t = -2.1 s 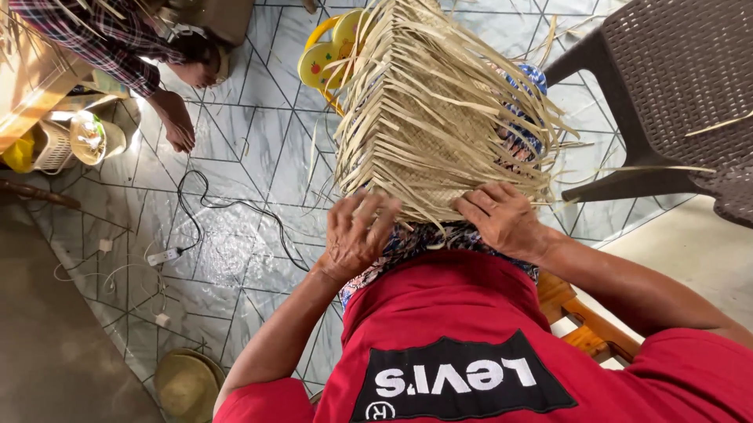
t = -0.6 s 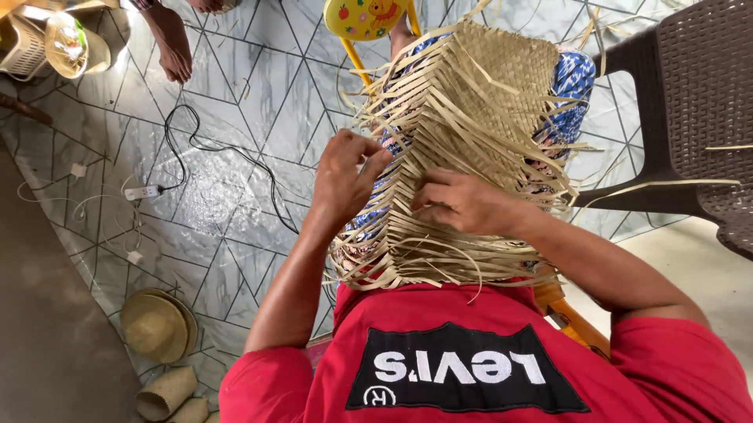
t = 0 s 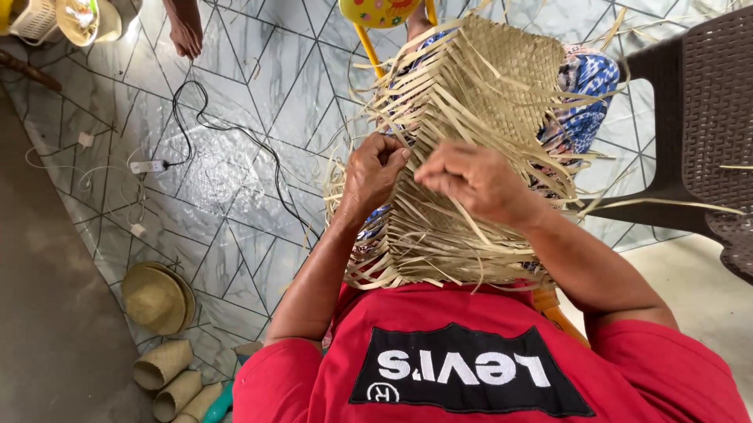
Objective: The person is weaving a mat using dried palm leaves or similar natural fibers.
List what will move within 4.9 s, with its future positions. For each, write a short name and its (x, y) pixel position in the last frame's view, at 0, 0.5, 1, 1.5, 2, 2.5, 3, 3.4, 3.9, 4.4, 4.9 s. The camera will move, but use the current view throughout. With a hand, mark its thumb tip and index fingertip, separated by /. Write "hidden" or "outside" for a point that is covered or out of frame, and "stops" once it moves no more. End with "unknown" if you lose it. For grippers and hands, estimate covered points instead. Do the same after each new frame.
partly woven palm-leaf mat: (453, 159) (459, 157) (456, 173) (472, 178) (466, 174) (460, 167) (461, 167) (448, 156) (457, 165) stops
left hand: (406, 153)/(404, 153) (404, 154)/(401, 155) (406, 156)/(402, 157) (418, 151)/(412, 155) (413, 148)/(411, 154) (420, 146)/(412, 147) (417, 146)/(408, 147) (408, 145)/(407, 140) (409, 156)/(404, 157) (406, 151)/(405, 156) (416, 153)/(412, 153)
right hand: (427, 177)/(421, 179) (395, 138)/(406, 132) (421, 180)/(423, 160) (436, 179)/(447, 144) (431, 177)/(434, 141) (430, 170)/(426, 152) (431, 167)/(428, 144) (435, 143)/(425, 140) (409, 140)/(411, 131) (398, 125)/(401, 120) (377, 122)/(393, 114)

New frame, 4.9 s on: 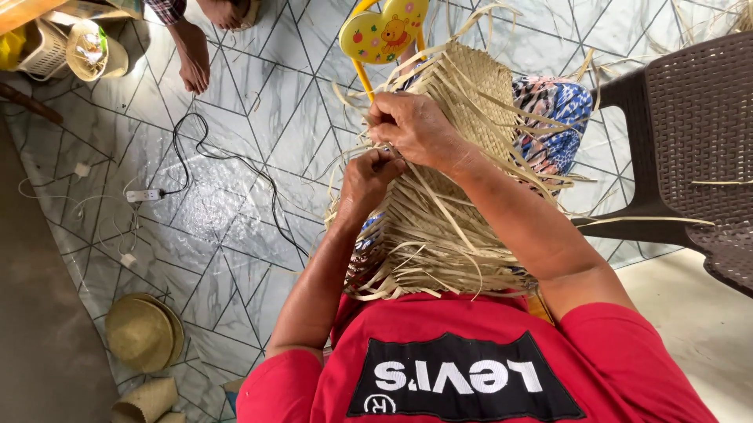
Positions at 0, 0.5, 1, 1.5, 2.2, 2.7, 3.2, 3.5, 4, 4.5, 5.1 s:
partly woven palm-leaf mat: (438, 174) (442, 171) (444, 176) (444, 177) (454, 176) (451, 174) (451, 185) (451, 182) (443, 177) (439, 177) (454, 164)
long dried palm-leaf strip: hidden hidden hidden hidden (436, 124) (401, 134) (398, 144) (402, 141) (407, 143) (408, 159) (327, 251)
left hand: (402, 165)/(398, 166) (394, 163)/(393, 162) (400, 160)/(397, 161) (401, 162)/(401, 162) (408, 158)/(400, 163) (415, 157)/(403, 160) (413, 161)/(403, 164) (417, 159)/(407, 161) (419, 157)/(405, 153) (412, 157)/(405, 156) (407, 146)/(398, 156)
right hand: (366, 135)/(380, 128) (377, 138)/(398, 133) (407, 178)/(416, 181) (433, 159)/(440, 162) (429, 152)/(423, 170) (432, 149)/(435, 134) (678, 94)/outside (435, 145)/(428, 141) (417, 143)/(414, 141) (419, 152)/(417, 151) (406, 365)/(376, 371)

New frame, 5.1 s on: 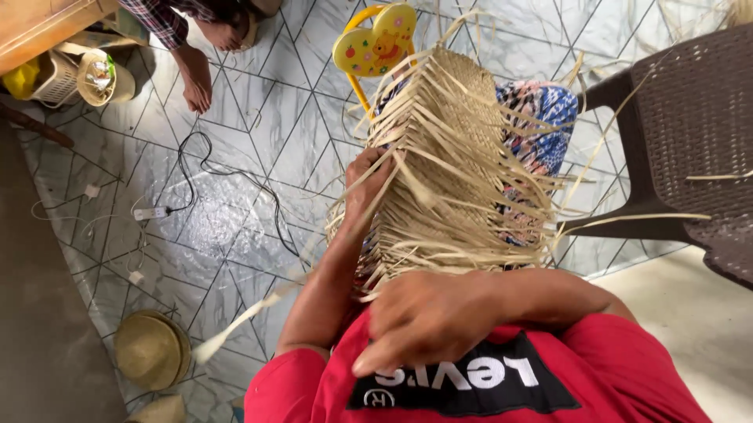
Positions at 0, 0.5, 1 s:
partly woven palm-leaf mat: (445, 174) (436, 185) (436, 188)
long dried palm-leaf strip: (324, 253) (310, 235) (328, 223)
left hand: (400, 157)/(393, 168) (260, 128)/(301, 110) (326, 198)/(328, 218)
right hand: (393, 353)/(365, 357) (413, 159)/(415, 152) (425, 149)/(414, 152)

